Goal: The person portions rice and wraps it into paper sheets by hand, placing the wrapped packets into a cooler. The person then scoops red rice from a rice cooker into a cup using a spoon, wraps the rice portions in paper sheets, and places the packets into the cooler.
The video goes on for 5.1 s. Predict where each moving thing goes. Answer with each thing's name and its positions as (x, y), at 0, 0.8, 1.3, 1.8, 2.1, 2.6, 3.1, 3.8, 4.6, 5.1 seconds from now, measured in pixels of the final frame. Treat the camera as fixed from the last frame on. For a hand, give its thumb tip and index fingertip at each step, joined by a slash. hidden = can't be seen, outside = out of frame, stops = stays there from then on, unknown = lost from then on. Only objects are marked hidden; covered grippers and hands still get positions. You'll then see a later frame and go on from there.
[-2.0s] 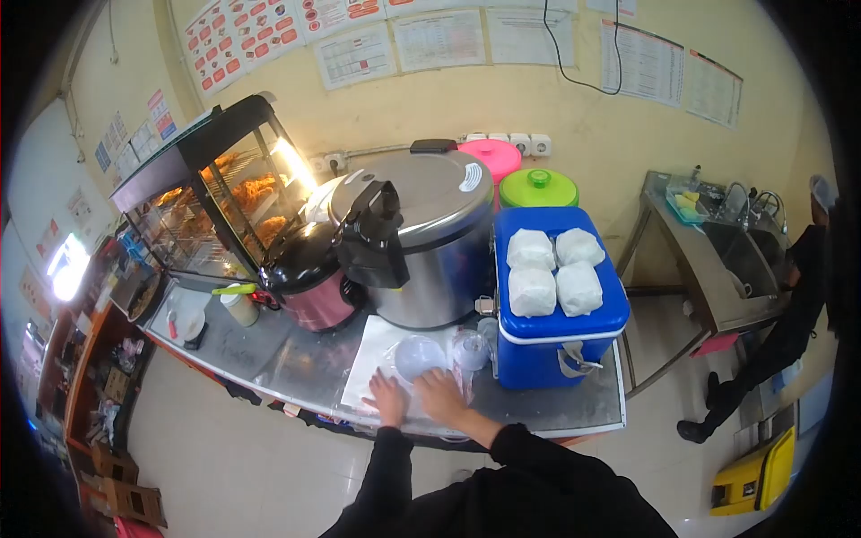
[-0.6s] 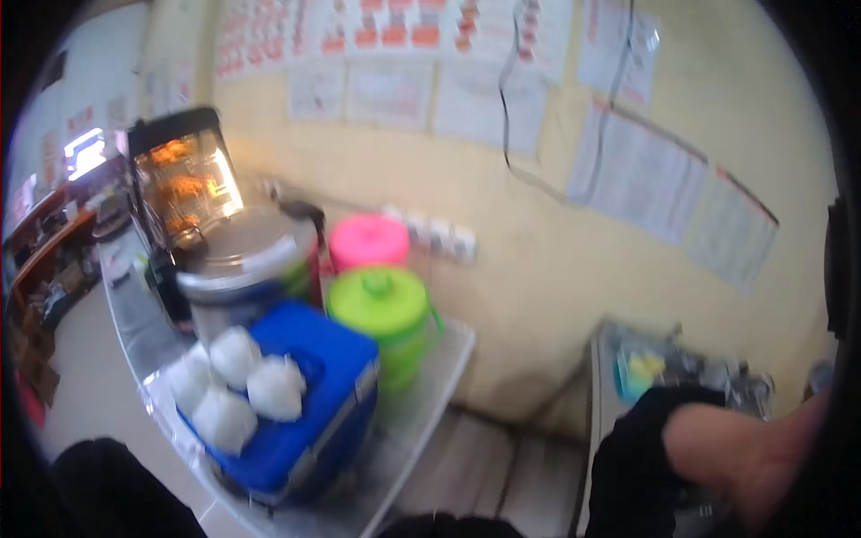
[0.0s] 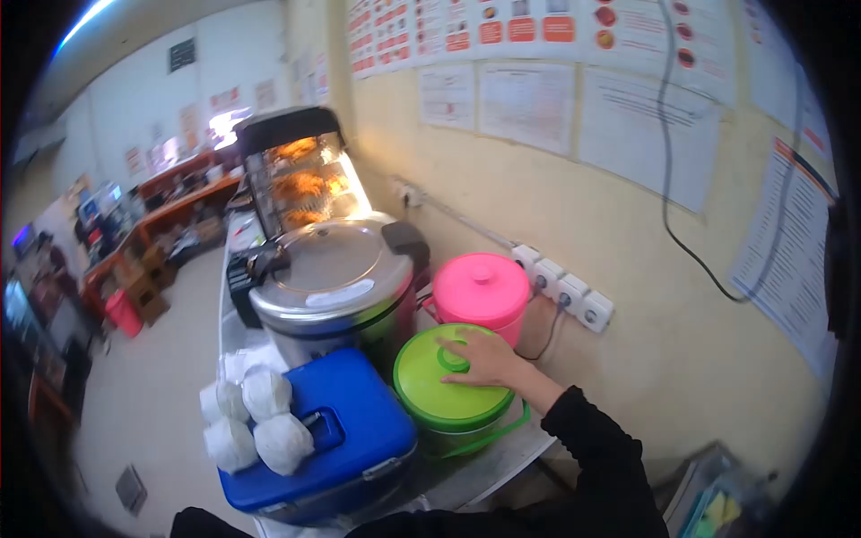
white wrapped rice packet: (282, 443) (295, 430) (458, 351) (469, 396) (467, 388) (467, 388) (467, 388) (467, 388) hidden hidden
white wrapped rice packet: (230, 444) (230, 444) (230, 444) (233, 440) (241, 441) (411, 380) (470, 414) (479, 387) stops
white wrapped rice packet: (266, 391) (266, 391) (266, 391) (266, 391) (266, 391) (266, 391) (271, 390) (313, 363) (476, 390) (488, 385)
white wrapped rice packet: (223, 402) (223, 402) (223, 402) (223, 402) (223, 402) (223, 402) (223, 402) (223, 402) (238, 403) (425, 360)
green bucket lid: (453, 374) (557, 399) (546, 397) stops
right hand: (449, 376)/(442, 336) (557, 403)/(556, 381) (487, 365)/(444, 317) (473, 398)/(460, 400) (444, 380)/(438, 375) (432, 402)/(392, 377) (472, 424)/(454, 415) (386, 342)/(368, 331) (471, 387)/(446, 375) (446, 383)/(409, 352)

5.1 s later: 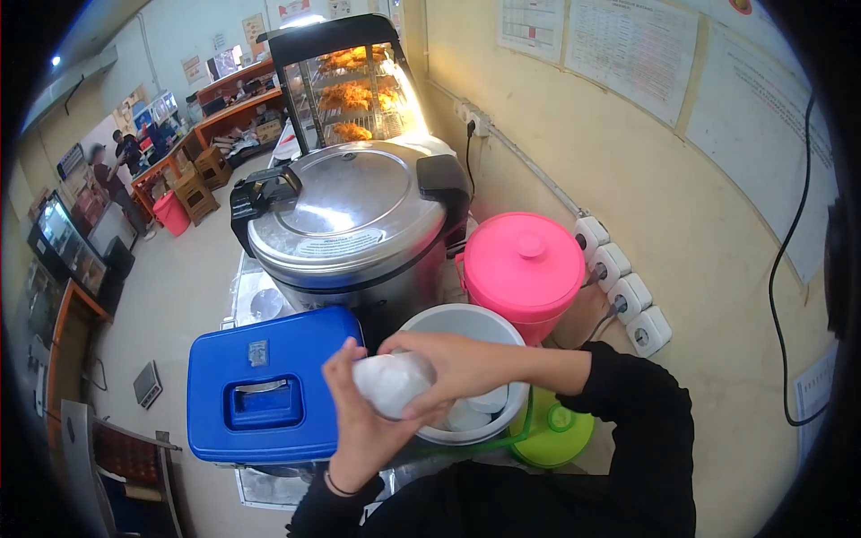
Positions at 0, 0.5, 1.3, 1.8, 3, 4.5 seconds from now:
white wrapped rice packet: (393, 382) (453, 414) (472, 414) hidden hidden hidden
green bucket lid: (554, 424) (554, 424) (554, 421) (506, 383) (464, 351) (438, 362)
pink bucket lid: (525, 261) (525, 261) (525, 261) (525, 261) (565, 209) (515, 253)
left hand: (431, 414)/(352, 341) (406, 399)/(353, 354) (455, 405)/(454, 407) (386, 407)/(382, 391) (456, 372)/(432, 347) (189, 536)/(173, 531)
right hand: (413, 416)/(386, 353) (452, 425)/(432, 400) (544, 438)/(556, 404) (505, 397)/(494, 353) (592, 195)/(588, 175) (179, 534)/(177, 516)

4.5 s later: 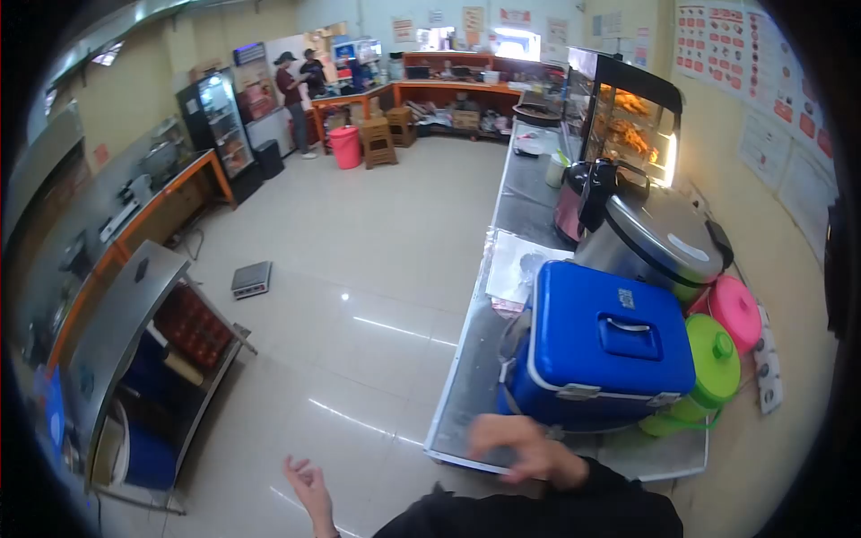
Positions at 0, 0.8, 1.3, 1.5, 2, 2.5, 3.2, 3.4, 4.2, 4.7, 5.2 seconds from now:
clear plastic bowl: (533, 265) (527, 273) (504, 303) stops
stack of white wrapping paper: (515, 266) (515, 266) (515, 266) (515, 266) (550, 248) (531, 239) (535, 264) (538, 265) (546, 267) (542, 266) (533, 243)
pink printed rice wrapper sheet: hidden hidden hidden hidden hidden hidden (530, 287) (530, 291) (521, 308) (520, 305) (529, 283)
left hand: (317, 472)/(289, 458) (356, 315)/(358, 302) (500, 235)/(501, 228) (506, 241)/(506, 237) (517, 236)/(516, 233) (517, 245)/(519, 256) (523, 249)/(530, 253) (527, 254)/(538, 252) (531, 264)/(544, 268) (528, 261)/(543, 262) (531, 240)/(538, 240)
right hand: (512, 479)/(483, 453) (510, 285)/(511, 280) (477, 297)/(491, 293) (481, 257)/(497, 256) (527, 252)/(528, 259) (496, 227)/(516, 230) (499, 258)/(501, 271) (499, 261)/(501, 273) (509, 268)/(514, 282) (507, 267)/(510, 279) (507, 246)/(514, 256)

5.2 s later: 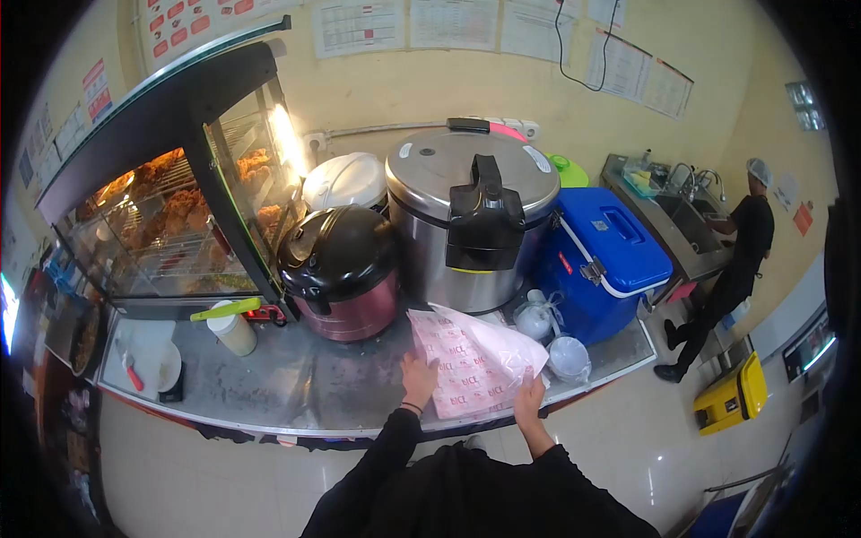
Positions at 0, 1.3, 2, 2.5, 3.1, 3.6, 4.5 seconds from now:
stack of white wrapping paper: (500, 342) (473, 307) (473, 307) (473, 307) (473, 307) hidden hidden
pink printed rice wrapper sheet: (457, 366) (363, 337) (460, 375) (468, 371) (459, 369) stops
translucent rice mold cup: (533, 320) (533, 320) (534, 320) (530, 310) (404, 394) (295, 403) (266, 385)
white rice paddle: (535, 297) (535, 297) (535, 297) (536, 299) (537, 301) (436, 323) (273, 300)
black rice cooker lid: (336, 250) (336, 250) (336, 250) (336, 250) (336, 250) (336, 250) (328, 279)
left hand: (437, 364)/(426, 356) (340, 340)/(332, 303) (425, 384)/(408, 364) (438, 368)/(414, 349) (412, 398)/(409, 387) (292, 404)/(292, 394) (251, 382)/(251, 380)
right hand: (528, 369)/(526, 361) (460, 426)/(450, 402) (533, 335)/(536, 324) (545, 304)/(546, 306) (536, 323)/(536, 322) (456, 321)/(451, 308) (282, 294)/(291, 285)

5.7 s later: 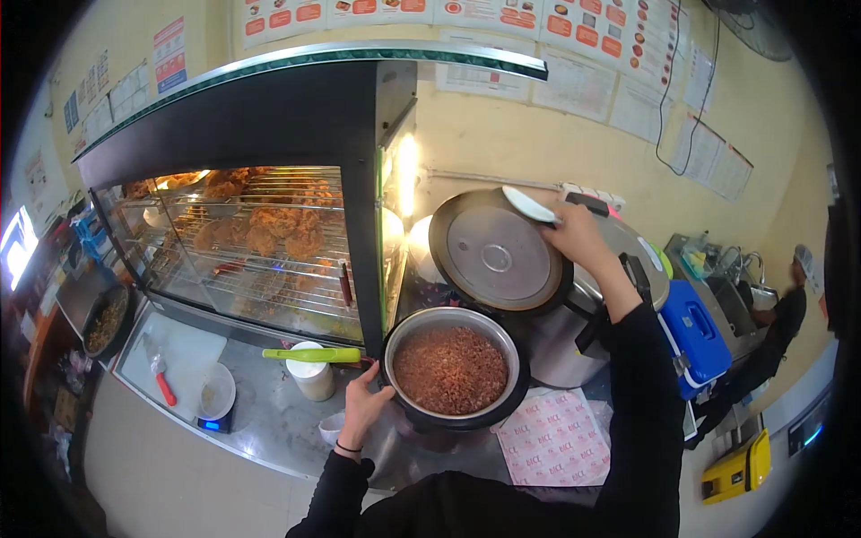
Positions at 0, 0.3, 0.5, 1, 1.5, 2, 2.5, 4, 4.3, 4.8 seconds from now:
white rice paddle: (530, 206) (536, 198) (549, 221) (353, 455) (275, 363) (109, 337) (122, 257) (93, 293) (91, 276) (121, 244)
green tongs: (312, 355) (312, 355) (312, 355) (312, 355) (270, 351) (128, 348) (134, 271) stops
jar with white lid: (312, 373) (312, 373) (312, 373) (310, 372) (296, 377) (145, 418) (73, 385) (131, 251) (133, 250) (130, 257)
left hand: (391, 388)/(374, 362) (386, 385)/(376, 359) (379, 386)/(371, 360) (327, 393)/(283, 370) (311, 390)/(278, 365) (149, 435)/(126, 406) (79, 390)/(68, 381) (126, 252)/(127, 237) (129, 255)/(132, 237) (129, 270)/(132, 252)
right hand: (543, 230)/(550, 224) (540, 225)/(558, 224) (550, 241)/(564, 239) (382, 456)/(374, 448) (296, 364)/(296, 358) (117, 348)/(121, 347) (121, 263)/(131, 263) (95, 307)/(100, 305) (94, 288)/(99, 281) (120, 257)/(130, 247)

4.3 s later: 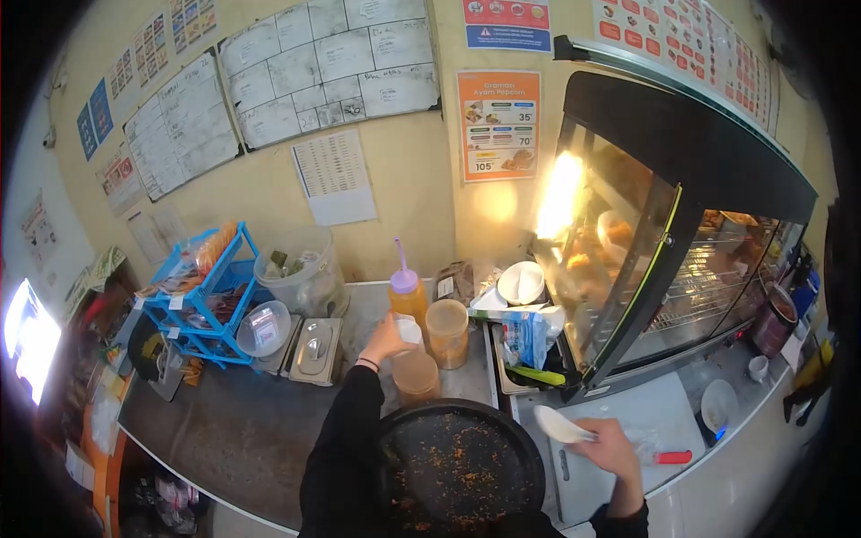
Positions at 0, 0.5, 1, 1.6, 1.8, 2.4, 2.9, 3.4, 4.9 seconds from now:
translucent rice mold cup: (759, 367) (759, 367) (759, 367) (759, 367) (759, 367) (759, 367) (759, 367) (759, 367) (798, 336)
white rice paddle: (560, 426) (375, 330) (363, 337) (367, 334) (366, 339) (590, 443) (759, 497) hidden (790, 307)
jar with white lid: (406, 334) (392, 348) (381, 346) (384, 347) (385, 349) (408, 346) hidden hidden hidden
left hand: (416, 346)/(393, 309) (404, 373)/(383, 337) (400, 364)/(378, 334) (401, 365)/(385, 337) (404, 370)/(390, 340) (370, 389)/(365, 384) (725, 523)/(732, 501) (771, 404)/(763, 401) (791, 343)/(787, 336)
right hand: (566, 443)/(564, 423) (387, 356)/(393, 329) (376, 356)/(380, 328) (387, 360)/(383, 328) (386, 361)/(387, 330) (602, 469)/(596, 446) unknown

